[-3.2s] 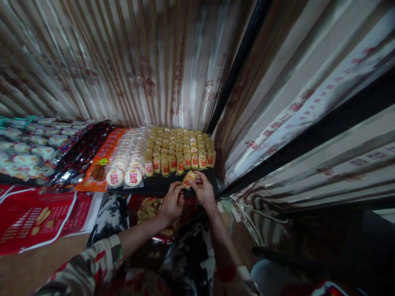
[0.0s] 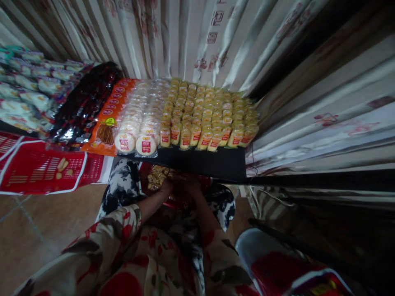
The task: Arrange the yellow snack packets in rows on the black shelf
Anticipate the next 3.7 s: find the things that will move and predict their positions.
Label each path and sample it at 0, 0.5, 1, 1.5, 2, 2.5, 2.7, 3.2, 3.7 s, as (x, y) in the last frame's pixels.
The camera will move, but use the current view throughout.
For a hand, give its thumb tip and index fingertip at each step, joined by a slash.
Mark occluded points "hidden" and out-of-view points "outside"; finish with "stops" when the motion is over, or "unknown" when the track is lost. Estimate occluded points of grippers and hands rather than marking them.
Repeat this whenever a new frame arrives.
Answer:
yellow snack packet: hidden (181, 178) (184, 182) (189, 184) (205, 172) (230, 157) (234, 145) (228, 142) (227, 140)
right hand: (185, 181)/(181, 177) (187, 184)/(190, 175) (195, 187)/(195, 180) (200, 188)/(201, 184) (217, 179)/(220, 170) (233, 160)/(239, 151) (235, 150)/(243, 140) (232, 146)/(232, 144) (227, 148)/(227, 143)

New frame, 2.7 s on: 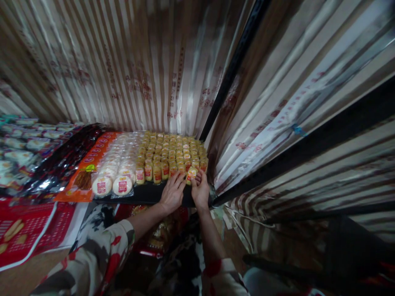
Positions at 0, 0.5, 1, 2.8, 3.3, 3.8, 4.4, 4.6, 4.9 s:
yellow snack packet: hidden hidden hidden hidden hidden hidden (163, 217) (175, 205) (190, 185)
left hand: (180, 192)/(188, 181) (178, 191)/(185, 178) (179, 192)/(185, 179) (150, 231)/(157, 226) (150, 223)/(157, 218) (151, 211)/(153, 208) (156, 220)/(155, 219) (170, 209)/(171, 198) (186, 189)/(189, 181)
right hand: (193, 177)/(197, 169) (191, 175)/(192, 174) (189, 177)/(189, 173) unknown

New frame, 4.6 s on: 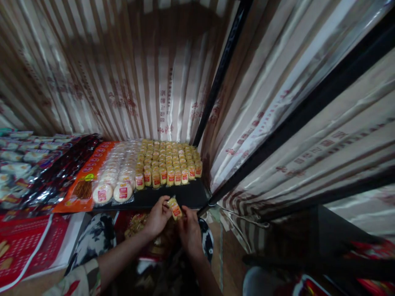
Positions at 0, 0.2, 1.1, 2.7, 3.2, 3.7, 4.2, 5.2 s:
yellow snack packet: (175, 208) (188, 187) (201, 174) stops
yellow snack packet: hidden hidden hidden hidden hidden hidden (161, 219) (192, 185)
left hand: (170, 211)/(171, 200) (184, 190)/(187, 183) (198, 174)/(200, 169) unknown
right hand: (181, 218)/(180, 209) (190, 206)/(191, 193) (197, 191)/(199, 178) (162, 229)/(160, 222) unknown

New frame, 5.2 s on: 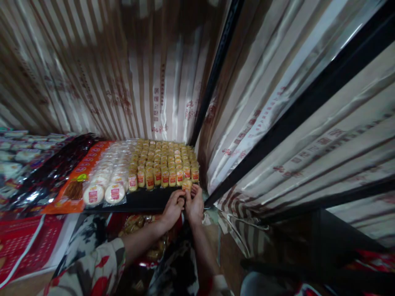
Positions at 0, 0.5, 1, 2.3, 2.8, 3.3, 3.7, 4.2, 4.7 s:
yellow snack packet: (186, 186) (187, 177) stops
yellow snack packet: hidden hidden hidden hidden hidden hidden (139, 220) (139, 194) (139, 182)
left hand: (182, 200)/(186, 195) (186, 191)/(189, 186) (186, 190)/(190, 186) unknown

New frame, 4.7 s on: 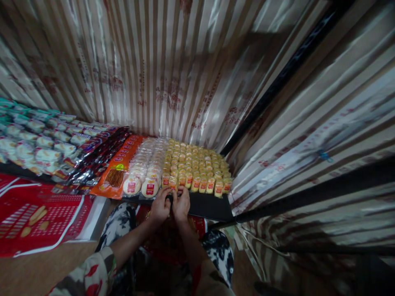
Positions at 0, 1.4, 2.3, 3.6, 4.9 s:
yellow snack packet: hidden hidden hidden (178, 221) (183, 202)
left hand: (166, 201)/(173, 191) (164, 225)/(169, 222) unknown
right hand: (176, 190)/(177, 189) (172, 216)/(168, 211) (162, 235)/(160, 226) (189, 217)/(186, 220) unknown

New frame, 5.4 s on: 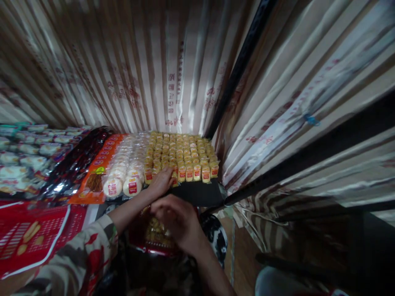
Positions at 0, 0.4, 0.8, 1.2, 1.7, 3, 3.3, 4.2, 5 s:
left hand: (172, 179)/(175, 171) (171, 174)/(175, 167) (171, 189)/(176, 181) (170, 198)/(175, 189) (150, 256)/(154, 247) (145, 275)/(149, 265) (147, 272)/(152, 261) unknown

